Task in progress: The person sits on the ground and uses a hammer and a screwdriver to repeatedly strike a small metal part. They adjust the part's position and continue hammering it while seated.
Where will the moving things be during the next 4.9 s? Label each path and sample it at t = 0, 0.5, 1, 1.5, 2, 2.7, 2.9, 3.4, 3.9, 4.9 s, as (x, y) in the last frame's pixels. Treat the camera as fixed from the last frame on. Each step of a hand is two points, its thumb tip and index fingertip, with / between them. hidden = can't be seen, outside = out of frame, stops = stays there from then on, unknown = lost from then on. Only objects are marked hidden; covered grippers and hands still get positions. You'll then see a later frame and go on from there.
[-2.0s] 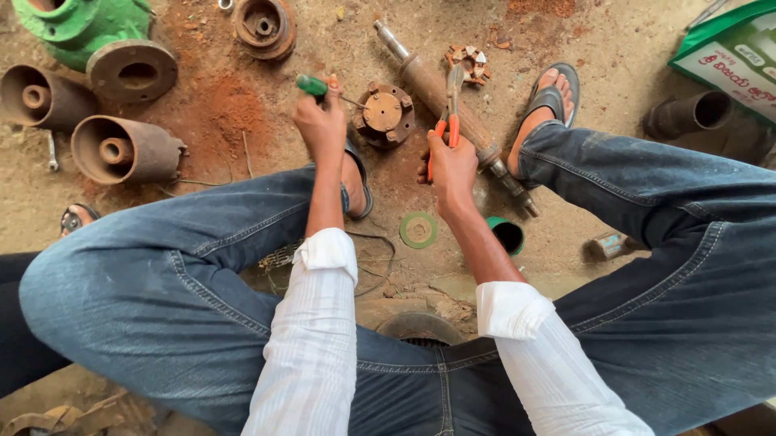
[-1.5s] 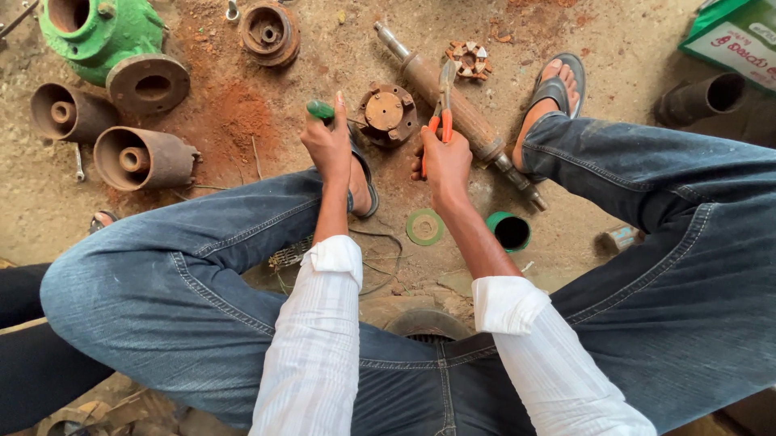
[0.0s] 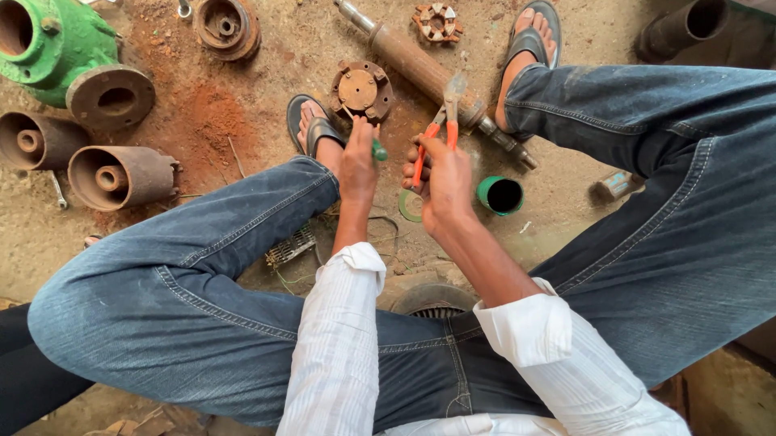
green-handled screwdriver: (370, 140) (370, 127) (364, 124) (361, 126) (357, 127) (359, 129) (353, 132) (372, 136) (374, 140) (353, 127)
orange-handled snips: (444, 125) (426, 125) (417, 149) (382, 157) (382, 156) (375, 167) (376, 152) (396, 132) (410, 134) (380, 156)
left hand: (372, 138)/(372, 126) (369, 124)/(348, 110) (364, 113)/(354, 105) (360, 110)/(351, 105) (357, 114)/(344, 103) (357, 119)/(341, 102) (354, 114)/(349, 111) (375, 126)/(362, 120) (376, 141)/(371, 130) (352, 112)/(351, 119)
right hand: (423, 140)/(417, 143) (403, 142)/(402, 148) (396, 167)/(397, 158) (373, 180)/(377, 166) (374, 186)/(376, 171) (370, 188)/(373, 175) (368, 183)/(371, 175) (378, 155)/(377, 142) (391, 153)/(393, 145) (374, 177)/(378, 172)

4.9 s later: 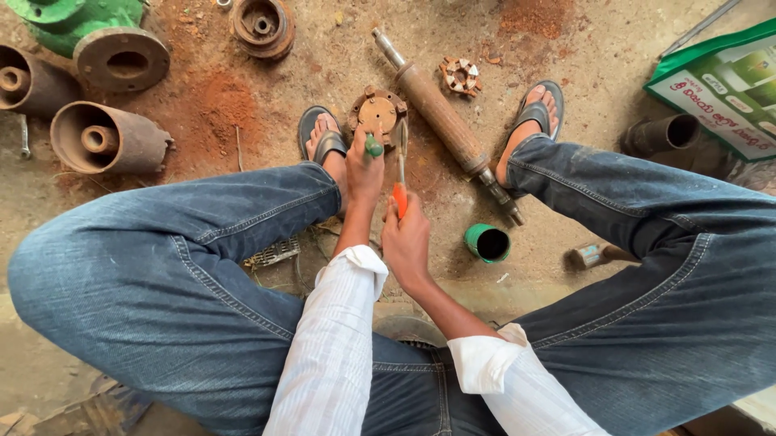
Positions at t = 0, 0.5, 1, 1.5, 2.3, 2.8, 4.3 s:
green-handled screwdriver: (372, 145) (374, 145) (359, 141) (352, 101) (447, 158) (449, 162) (458, 177)
orange-handled snips: (401, 182) (391, 180) (383, 169) (454, 173) (490, 147) (496, 148) (517, 163)
left hand: (377, 132)/(372, 138) (373, 135)/(373, 135) (361, 132)/(364, 131) (365, 85)/(368, 101) (438, 177)/(449, 162) (362, 145)/(349, 111) (378, 118)/(379, 116)
right hand: (391, 200)/(394, 196) (387, 202)/(390, 195) (385, 197)/(389, 181) (436, 174)/(436, 171) (457, 140)/(497, 137) (457, 143)/(478, 143) (480, 152)/(491, 161)

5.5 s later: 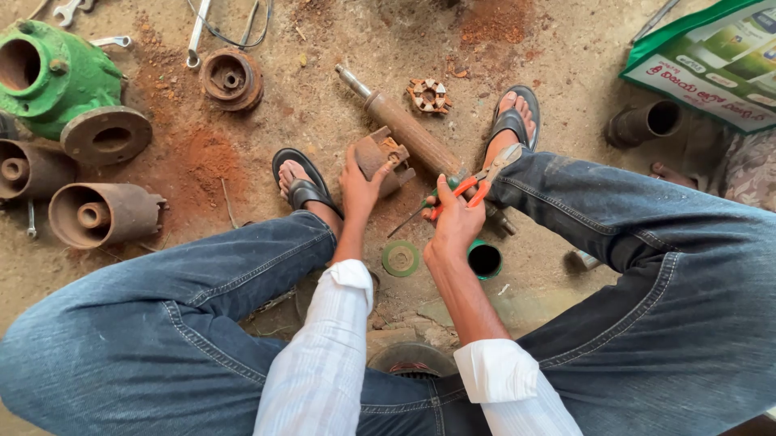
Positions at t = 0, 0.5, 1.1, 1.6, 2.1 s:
green-handled screwdriver: (427, 203) (438, 197) (453, 191) (437, 184) (435, 186)
orange-handled snips: (480, 180) (502, 175) (520, 158) (497, 146) (497, 149)
left hand: (387, 167)/(350, 146) (399, 175)/(356, 146) (362, 141)/(337, 133) (355, 128)/(339, 116) (376, 128)/(358, 110)
right hand: (443, 179)/(458, 184) (466, 168)/(478, 175) (477, 157)/(497, 159) (457, 152)/(474, 152) (455, 152)/(469, 154)

